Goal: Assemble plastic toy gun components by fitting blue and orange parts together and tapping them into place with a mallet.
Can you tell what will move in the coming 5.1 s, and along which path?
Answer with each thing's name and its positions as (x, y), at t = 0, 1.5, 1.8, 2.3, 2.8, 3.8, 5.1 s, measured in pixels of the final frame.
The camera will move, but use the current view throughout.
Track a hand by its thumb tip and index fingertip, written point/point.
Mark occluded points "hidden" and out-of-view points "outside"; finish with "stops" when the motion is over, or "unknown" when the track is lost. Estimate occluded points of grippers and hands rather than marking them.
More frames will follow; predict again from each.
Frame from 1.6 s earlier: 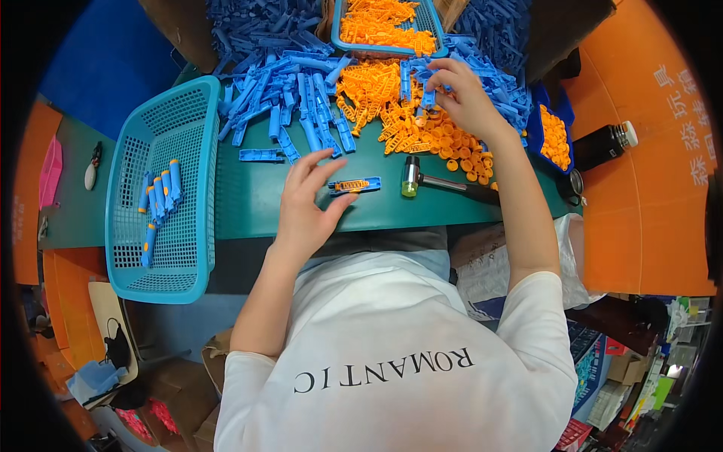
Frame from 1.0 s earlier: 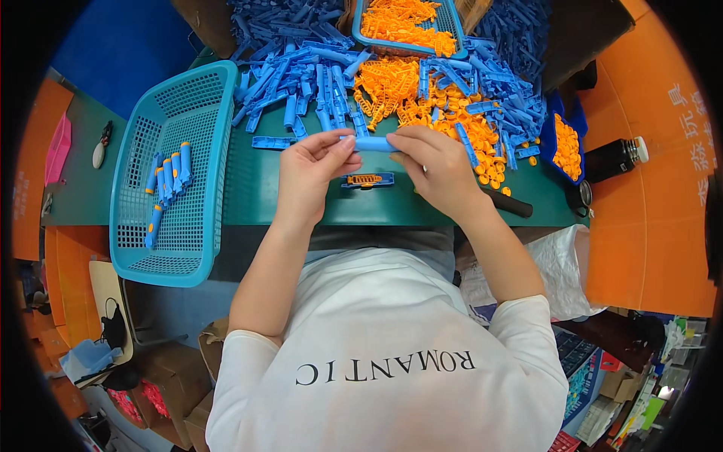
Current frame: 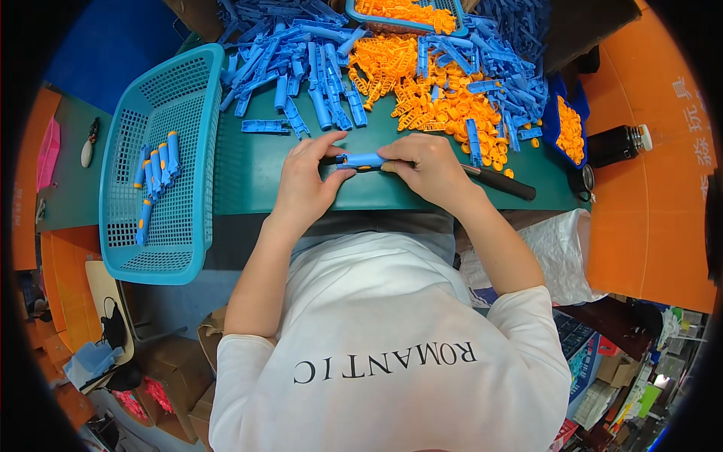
small mallet with black handle: (483, 176) (400, 162) (397, 161) (420, 151) (450, 173) stops
blue half shell with prongs: (363, 167) (359, 166) (357, 165) (361, 163) (391, 202) (351, 170) (349, 175)
blue half shell cover: (363, 160) (359, 159) (356, 158) (360, 158) (389, 197) (351, 167) (350, 171)
left hand: (349, 173)/(345, 135) (339, 171)/(337, 145) (340, 173)/(329, 155) (332, 173)/(330, 168) (353, 200)/(358, 191) (362, 177)/(356, 153) (363, 185)/(358, 164)
right hand: (387, 169)/(382, 155) (384, 155)/(388, 159) (380, 155)/(382, 160) (398, 153)/(398, 146) (396, 205)/(395, 186) (460, 132)/(464, 125) (450, 140)/(455, 126)

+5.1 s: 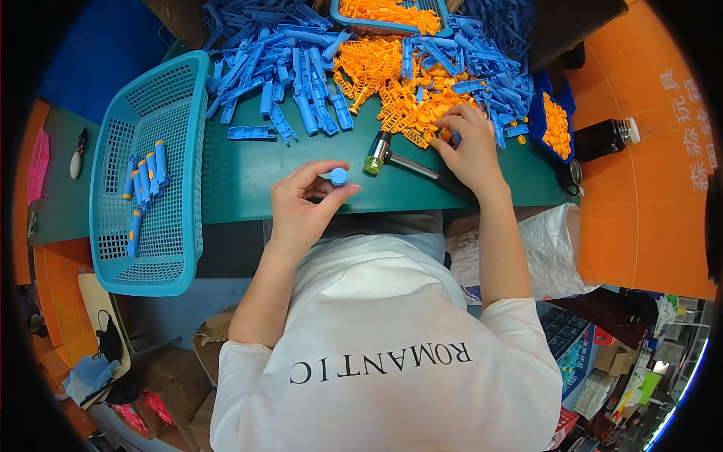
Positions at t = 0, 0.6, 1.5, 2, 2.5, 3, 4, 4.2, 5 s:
blue half shell with prongs: (337, 179) (334, 177) (349, 180) (351, 188) (350, 185) (351, 199) (346, 179) (345, 176) hidden
blue half shell cover: (338, 175) (335, 174) (348, 177) (350, 185) (350, 182) (351, 196) (347, 176) (345, 173) hidden
round orange cap: hidden (436, 150) (352, 172) (357, 184) (355, 180) (357, 193) (354, 173) (352, 170) hidden
left hand: (351, 189)/(345, 167) (348, 187)/(346, 165) (350, 186)/(348, 163) (349, 189)/(350, 165) (344, 190)/(349, 167) (345, 196)/(350, 169) (352, 186)/(354, 164) (349, 184)/(350, 164) (210, 140)/(168, 108)
right hand: (436, 140)/(440, 126) (440, 149)/(445, 147) (355, 179)/(350, 166) (357, 183)/(343, 169) (358, 177)/(341, 160) (362, 184)/(345, 171) (431, 168)/(434, 158) (432, 174)/(423, 159) (423, 182)/(420, 168)

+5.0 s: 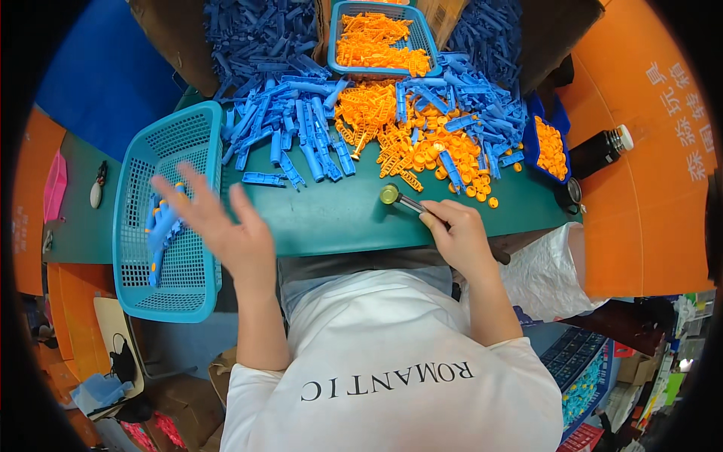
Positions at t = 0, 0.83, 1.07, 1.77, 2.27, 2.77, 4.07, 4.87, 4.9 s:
blue half shell with prongs: hidden hidden hidden hidden hidden hidden (329, 219) (347, 198) (349, 196)
blue half shell with prongs: hidden hidden hidden hidden hidden hidden (319, 170) (332, 162) (334, 161)
left hand: (228, 186)/(189, 157) (349, 219)/(357, 185) (328, 210)/(330, 187) (315, 222)/(304, 212) (317, 225)/(310, 211) (294, 210)/(289, 202) (308, 225)/(312, 221) (359, 214)/(344, 168) (359, 213)/(345, 168)
right hand: (424, 218)/(420, 205) (364, 196)/(367, 182) (349, 190)/(353, 181) (341, 191)/(341, 186) (321, 190)/(328, 191) (314, 213)/(322, 205) (338, 198)/(323, 196) (428, 220)/(433, 207) (427, 220)/(433, 207)

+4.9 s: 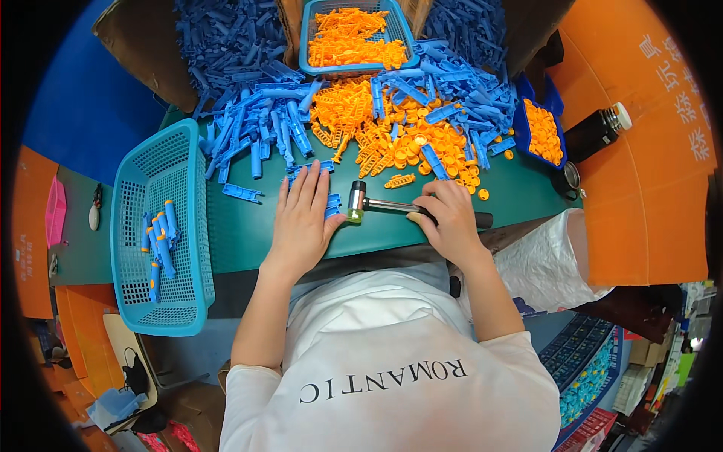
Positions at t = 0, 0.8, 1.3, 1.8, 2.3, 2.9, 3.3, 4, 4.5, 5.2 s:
small mallet with black handle: (415, 209) (552, 214) (516, 197) (495, 173) stops
blue half shell with prongs: hidden (325, 214) (325, 214) (335, 213) (345, 229) (339, 230) (335, 230) (331, 234) (331, 234) (339, 232)
orange ribbed insert: (400, 181) (400, 181) (400, 181) (400, 181) (369, 195) (333, 236) (330, 246) (321, 226) (321, 226) (333, 228)
left hand: (344, 217)/(325, 172) (489, 209)/(503, 180) (449, 185)/(456, 164) (355, 224)/(356, 210) (335, 243)/(328, 228) (341, 242)/(335, 219) (329, 259)/(333, 253) (332, 244)/(327, 218) (333, 242)/(325, 223) (332, 242)/(334, 231)
right hand: (414, 218)/(419, 205) (549, 219)/(550, 206) (515, 203)/(515, 190) (457, 203)/(456, 189) (387, 205)/(388, 196) (359, 230)/(343, 214) (365, 249)/(352, 225) (350, 238)/(343, 231) (349, 239)/(342, 232) (356, 245)/(343, 231)

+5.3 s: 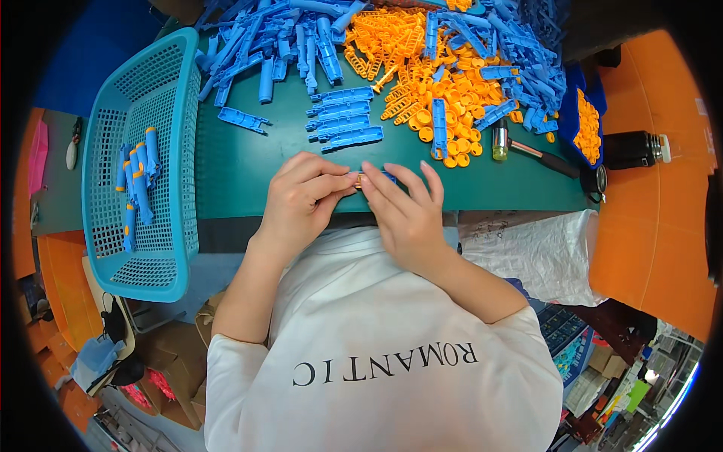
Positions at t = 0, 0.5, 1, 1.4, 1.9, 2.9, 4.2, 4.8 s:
blue half shell with prongs: (366, 179) (383, 168) (380, 176) (380, 176) (372, 178) (374, 174) (377, 208) (417, 259)
orange ribbed insert: (360, 180) (382, 169) (381, 179) (381, 179) (376, 181) (379, 182) (391, 217) hidden
blue half shell cover: (439, 128) (435, 122) (436, 128) (389, 163) (373, 169) (374, 168) (377, 201) (419, 254)
left hand: (348, 189)/(354, 178) (364, 176)/(366, 168) (368, 181)/(368, 146) (366, 178)/(369, 147) (357, 184)/(359, 142) (356, 181)/(360, 165) (348, 185)/(339, 196) (388, 293)/(375, 269)
right hand: (378, 202)/(363, 182) (425, 120)/(448, 95) (440, 114)/(441, 91) (417, 171)/(415, 153) (402, 178)/(399, 166) (390, 176)/(387, 160) (382, 219)/(394, 195) (421, 258)/(407, 234)

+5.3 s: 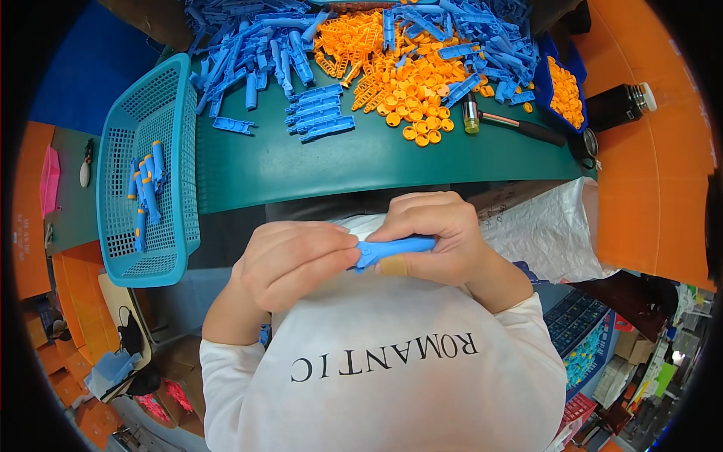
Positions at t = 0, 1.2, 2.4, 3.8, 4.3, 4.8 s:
blue half shell with prongs: (390, 251) (373, 21) (366, 22) stops
blue half shell cover: (390, 247) (373, 18) (366, 19) stops
blue half shell with prongs: (328, 129) (328, 129) (328, 129) (328, 129) (323, 155) (318, 165)
orange ribbed insert: hidden hidden hidden (343, 195) (347, 149) (338, 167)
left hand: (354, 269)/(347, 259) (356, 143)/(332, 96) unknown
right hand: (382, 274)/(372, 246) (379, 23)/(383, 8) (398, 106)/(401, 93) (359, 207)/(349, 189) (366, 159)/(359, 150) (356, 172)/(348, 166)

